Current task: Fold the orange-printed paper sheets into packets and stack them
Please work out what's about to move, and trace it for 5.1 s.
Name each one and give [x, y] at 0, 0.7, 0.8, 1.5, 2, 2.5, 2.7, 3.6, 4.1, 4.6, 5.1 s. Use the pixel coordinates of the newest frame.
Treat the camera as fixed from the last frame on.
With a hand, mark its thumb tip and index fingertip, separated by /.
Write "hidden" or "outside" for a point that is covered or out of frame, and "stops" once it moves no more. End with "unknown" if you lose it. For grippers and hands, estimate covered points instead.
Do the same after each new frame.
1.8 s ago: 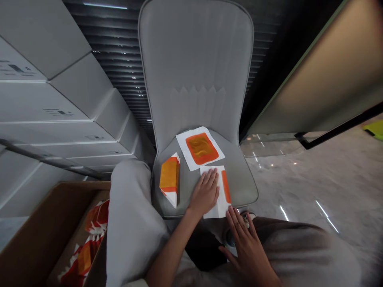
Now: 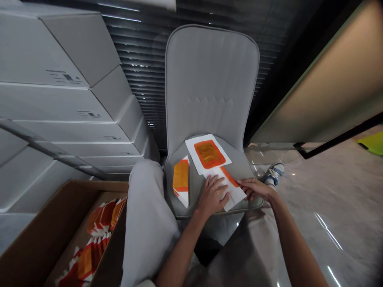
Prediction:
orange-printed white paper sheet: [225, 187] [224, 199] [223, 200] [225, 201] [224, 201] [237, 197] [234, 196] stops
left hand: [228, 194]/[230, 187] [227, 191]/[231, 191] [225, 190]/[230, 188] [223, 195]/[227, 184] [223, 194]/[227, 182] [222, 190]/[225, 181] [221, 191]/[227, 181] [224, 190]/[228, 180] [224, 190]/[225, 176] stops
right hand: [238, 181]/[239, 190] [234, 199]/[236, 204] [232, 200]/[235, 205] [236, 199]/[236, 204] [234, 200]/[237, 205] [233, 185]/[233, 185] [229, 182]/[226, 184] [242, 192]/[237, 178] [227, 200]/[227, 180] [240, 196]/[240, 178] [243, 198]/[247, 175]

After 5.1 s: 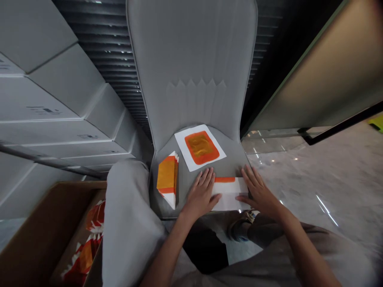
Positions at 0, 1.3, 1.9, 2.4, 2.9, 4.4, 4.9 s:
orange-printed white paper sheet: [224, 194] [230, 183] [234, 183] [238, 177] [243, 179] [232, 181] [230, 186]
left hand: [221, 195]/[217, 173] [206, 183]/[206, 167] [217, 189]/[223, 184] [215, 180]/[209, 173] [224, 186]/[215, 173] unknown
right hand: [237, 195]/[242, 171] [249, 175]/[249, 175] [254, 171]/[250, 170] [262, 173]/[256, 168] [263, 180]/[256, 171] [250, 181]/[250, 178] [241, 192]/[236, 184]

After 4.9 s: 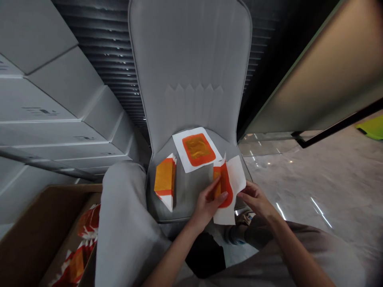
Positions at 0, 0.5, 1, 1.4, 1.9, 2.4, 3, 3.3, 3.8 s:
orange-printed white paper sheet: [227, 188] [221, 194] [224, 182] [223, 185] [220, 180] [222, 180] [220, 185] [220, 186] [221, 188]
left hand: [227, 192]/[221, 175] [218, 189]/[207, 169] [210, 186]/[210, 183] [210, 186]/[208, 177] [205, 179]/[202, 176] [220, 193]/[216, 177] [210, 186]/[204, 177] [212, 188]/[210, 180] [219, 194]/[221, 179]
right hand: [238, 194]/[233, 185] [238, 189]/[227, 182] [235, 180]/[233, 179] [240, 178]/[240, 175] [240, 180]/[239, 178] [234, 182]/[231, 181] [229, 187]/[229, 171] [228, 189]/[219, 181] [229, 195]/[219, 189]

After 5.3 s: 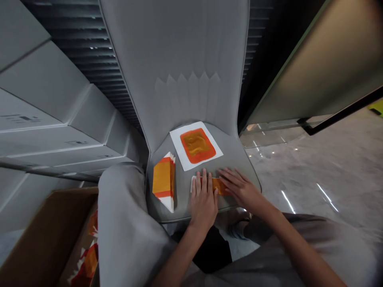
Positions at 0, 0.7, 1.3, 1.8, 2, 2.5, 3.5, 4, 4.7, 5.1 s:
left hand: [216, 190]/[213, 173] [225, 199]/[225, 180] [217, 185]/[210, 176] [205, 181]/[202, 173] [202, 181]/[203, 174] [210, 186]/[214, 182] [207, 186]/[207, 188] [229, 203]/[229, 197] [218, 194]/[218, 192] [215, 197]/[217, 193]
right hand: [228, 190]/[217, 178] [237, 199]/[232, 181] [227, 194]/[223, 192] [237, 188]/[233, 176] [236, 194]/[230, 185] [238, 195]/[230, 191] [232, 181]/[230, 171] [237, 179]/[226, 171] [237, 192]/[230, 189] [234, 193]/[227, 190]

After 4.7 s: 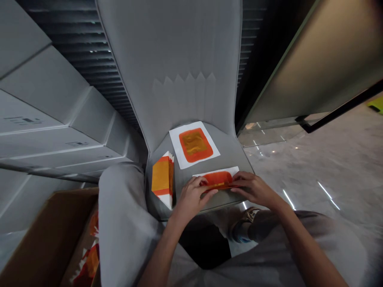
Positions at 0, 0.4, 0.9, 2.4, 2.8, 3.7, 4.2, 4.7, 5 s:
left hand: [215, 191]/[215, 189] [213, 194]/[215, 190] [210, 188]/[212, 188] [210, 193]/[209, 189] [207, 197]/[205, 192] [209, 196]/[213, 189] [204, 183]/[203, 175] [203, 179]/[204, 175] [207, 182]/[204, 169]
right hand: [234, 189]/[228, 186] [232, 190]/[224, 187] [228, 186]/[228, 187] [233, 190]/[227, 187] [235, 192]/[229, 185] [239, 190]/[225, 182] [235, 184]/[232, 175] [229, 180]/[227, 168] [228, 181]/[224, 170]

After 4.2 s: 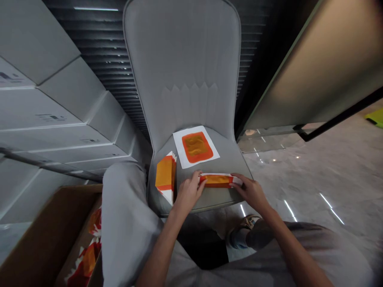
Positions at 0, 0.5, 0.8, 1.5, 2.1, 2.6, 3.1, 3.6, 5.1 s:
left hand: [204, 181]/[203, 175] [203, 178]/[204, 175] [207, 181]/[204, 169] [209, 185]/[203, 170] [206, 181]/[207, 175] [209, 185]/[212, 179] [210, 186]/[210, 184] [207, 184]/[210, 180] [206, 184]/[210, 178]
right hand: [232, 184]/[231, 176] [227, 180]/[225, 169] [226, 181]/[223, 171] [224, 188]/[223, 170] [226, 184]/[222, 173] [229, 185]/[220, 179] [230, 184]/[224, 181] [227, 183]/[225, 177] [229, 190]/[222, 183]

